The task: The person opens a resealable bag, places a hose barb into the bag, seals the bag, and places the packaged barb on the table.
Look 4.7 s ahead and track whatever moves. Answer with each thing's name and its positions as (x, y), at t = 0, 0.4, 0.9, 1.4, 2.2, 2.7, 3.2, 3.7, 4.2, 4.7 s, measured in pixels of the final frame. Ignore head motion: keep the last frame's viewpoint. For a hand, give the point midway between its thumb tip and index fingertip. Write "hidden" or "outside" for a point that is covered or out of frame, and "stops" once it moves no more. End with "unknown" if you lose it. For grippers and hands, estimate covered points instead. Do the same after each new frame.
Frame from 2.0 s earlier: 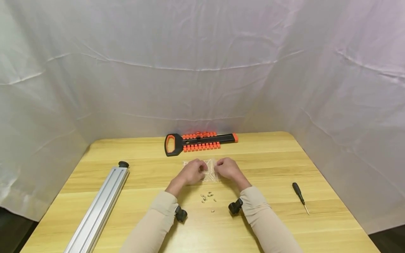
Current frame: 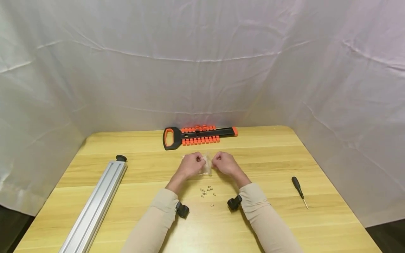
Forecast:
small metal hose barb: (209, 186) (209, 186) (209, 186) (209, 186) (209, 186) (209, 186) (209, 186) (207, 186) (210, 179) (212, 165)
right hand: (215, 162) (214, 161) (214, 163) (213, 163) (217, 168) (212, 180) (209, 186) (207, 186) (212, 179) (213, 165)

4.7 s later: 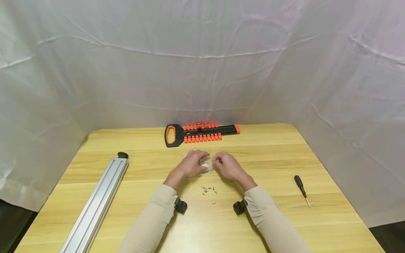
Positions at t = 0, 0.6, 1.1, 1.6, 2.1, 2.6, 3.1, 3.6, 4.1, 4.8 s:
small metal hose barb: (216, 193) (216, 193) (216, 193) (216, 193) (215, 191) (215, 190) (216, 190) (218, 181) (215, 167) hidden
right hand: (214, 163) (215, 163) (217, 173) (217, 187) (217, 191) (216, 191) (217, 190) (218, 180) (216, 166) (215, 162)

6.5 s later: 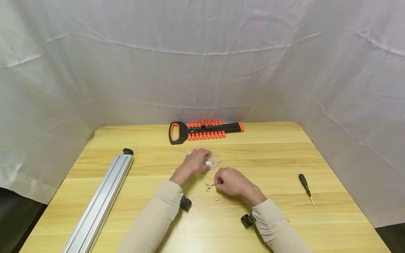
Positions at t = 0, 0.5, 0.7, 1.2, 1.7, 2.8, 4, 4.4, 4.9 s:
small metal hose barb: (216, 184) (217, 173) (218, 166) hidden hidden hidden hidden hidden hidden
small metal hose barb: (213, 185) (213, 185) (213, 185) (213, 185) (213, 185) (213, 184) (213, 182) (215, 174) (216, 163)
right hand: (218, 185) (219, 171) (219, 167) (216, 160) (219, 164) (214, 184) (215, 180) (216, 173) (218, 163)

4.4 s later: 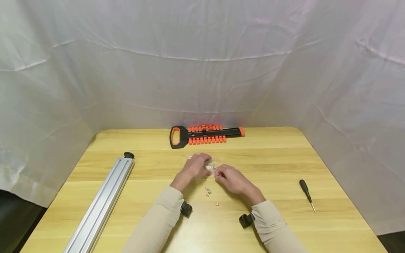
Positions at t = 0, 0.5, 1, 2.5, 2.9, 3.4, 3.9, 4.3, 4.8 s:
small metal hose barb: (216, 179) (216, 167) hidden hidden hidden hidden hidden hidden hidden
small metal hose barb: (210, 193) (210, 193) (210, 193) (210, 191) (209, 190) (214, 188) (220, 178) (219, 166) hidden
right hand: (217, 177) (219, 167) (218, 166) (211, 192) (210, 191) (217, 187) (222, 177) (220, 167) (220, 163)

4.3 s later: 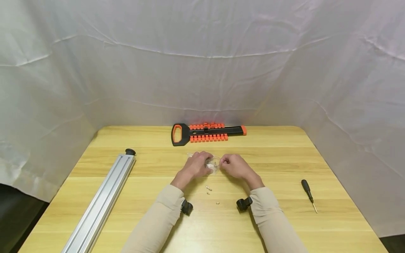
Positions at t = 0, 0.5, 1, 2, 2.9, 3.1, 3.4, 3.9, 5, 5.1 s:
small metal hose barb: (210, 190) (210, 190) (210, 190) (210, 189) (212, 187) (215, 182) (218, 171) (218, 164) hidden hidden
right hand: (222, 165) (222, 162) (221, 167) (212, 190) (214, 186) (216, 180) (220, 171) (220, 165) (219, 172) (218, 174)

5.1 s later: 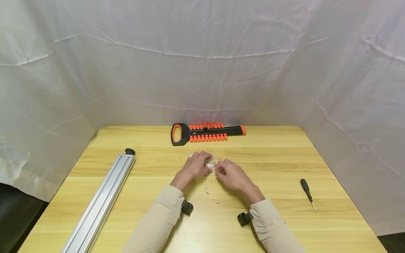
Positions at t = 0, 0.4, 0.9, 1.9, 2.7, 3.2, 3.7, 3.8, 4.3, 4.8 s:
small metal hose barb: (206, 187) (206, 187) (206, 186) (213, 185) (217, 164) hidden hidden hidden hidden hidden
right hand: (218, 174) (213, 182) (207, 188) (215, 184) (219, 164) (219, 165) (217, 174) (216, 176) (209, 188) (208, 190)

